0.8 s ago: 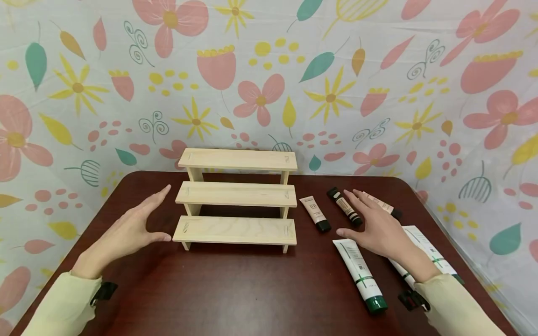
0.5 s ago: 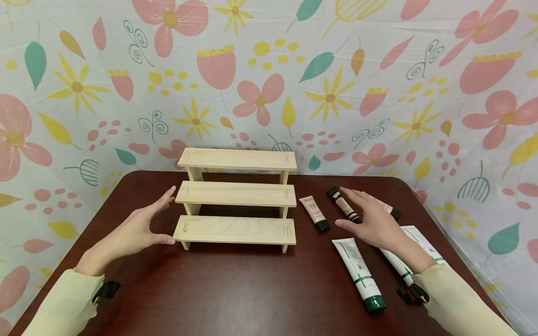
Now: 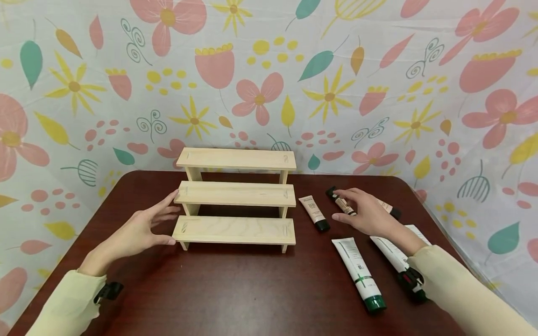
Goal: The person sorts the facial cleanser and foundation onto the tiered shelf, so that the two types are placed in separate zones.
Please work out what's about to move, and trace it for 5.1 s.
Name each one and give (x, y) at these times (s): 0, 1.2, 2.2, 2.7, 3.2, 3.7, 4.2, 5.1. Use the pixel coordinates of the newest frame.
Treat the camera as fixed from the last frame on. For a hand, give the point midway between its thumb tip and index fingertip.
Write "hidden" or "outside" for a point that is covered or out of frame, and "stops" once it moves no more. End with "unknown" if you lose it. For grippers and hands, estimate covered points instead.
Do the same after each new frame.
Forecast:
right hand: (343, 204) (326, 209) (322, 208) (323, 209) (322, 211) (322, 213) (323, 213) (329, 207)

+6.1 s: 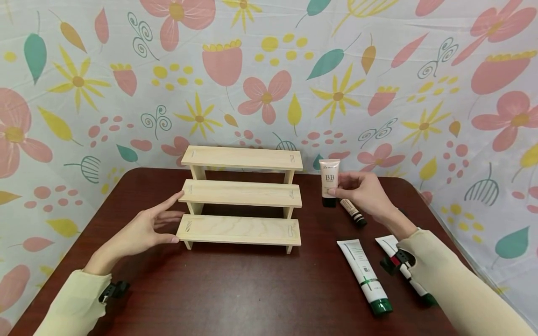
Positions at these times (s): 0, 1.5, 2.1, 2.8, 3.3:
beige BB cream tube with black cap: (330, 182) (272, 152) (240, 142) (224, 135) (213, 134)
right hand: (338, 186) (281, 154) (250, 144) (234, 136) (222, 134)

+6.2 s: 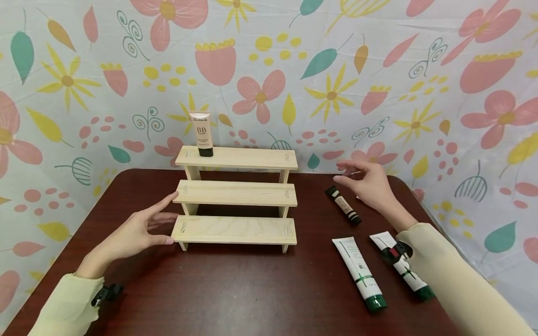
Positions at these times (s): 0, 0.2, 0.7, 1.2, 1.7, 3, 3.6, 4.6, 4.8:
right hand: (344, 172) (352, 179) (361, 189) (363, 192) (362, 197) (354, 205) (352, 206) (348, 209) (345, 205)

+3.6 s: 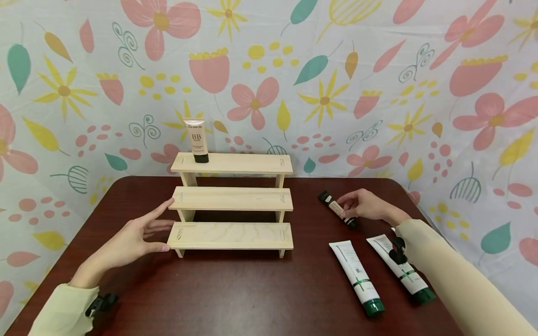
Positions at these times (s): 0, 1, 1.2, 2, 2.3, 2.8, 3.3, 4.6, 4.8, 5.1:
black and beige foundation tube: (337, 209) (334, 210) (332, 206) (326, 180) (327, 172) (321, 160) (301, 152) (250, 136) (244, 135) (237, 135)
right hand: (348, 209) (345, 212) (342, 208) (336, 186) (335, 178) (329, 165) (310, 159) (256, 144) (250, 143) (243, 143)

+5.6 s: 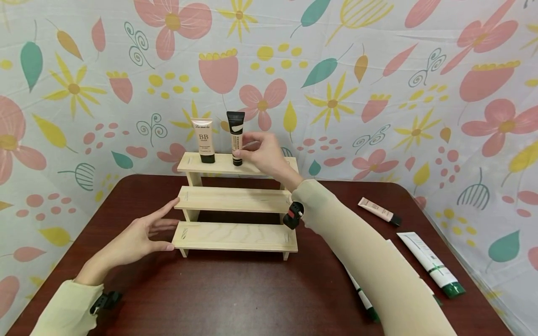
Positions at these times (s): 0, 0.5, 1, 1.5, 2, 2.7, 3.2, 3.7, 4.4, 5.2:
right hand: (244, 145) (242, 145) (244, 145) (244, 144) (247, 145) (273, 157) (312, 161) (346, 171) (382, 194) (390, 206)

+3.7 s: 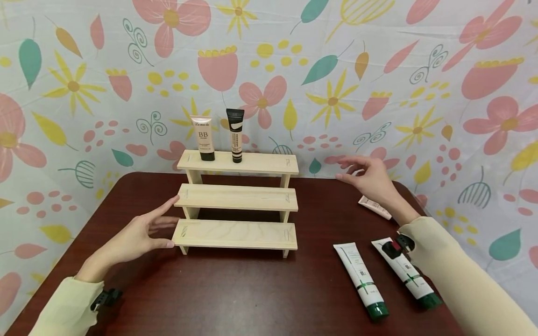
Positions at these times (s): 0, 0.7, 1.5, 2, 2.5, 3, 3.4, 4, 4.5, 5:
beige BB cream tube with black cap: (377, 209) (377, 209) (377, 209) (380, 210) (376, 210) (368, 212) (363, 214) (360, 214) (356, 215) (347, 215)
right hand: (346, 169) (383, 193) (390, 204) (391, 207) (385, 207) (376, 210) (371, 212) (369, 213) (364, 216) (357, 214)

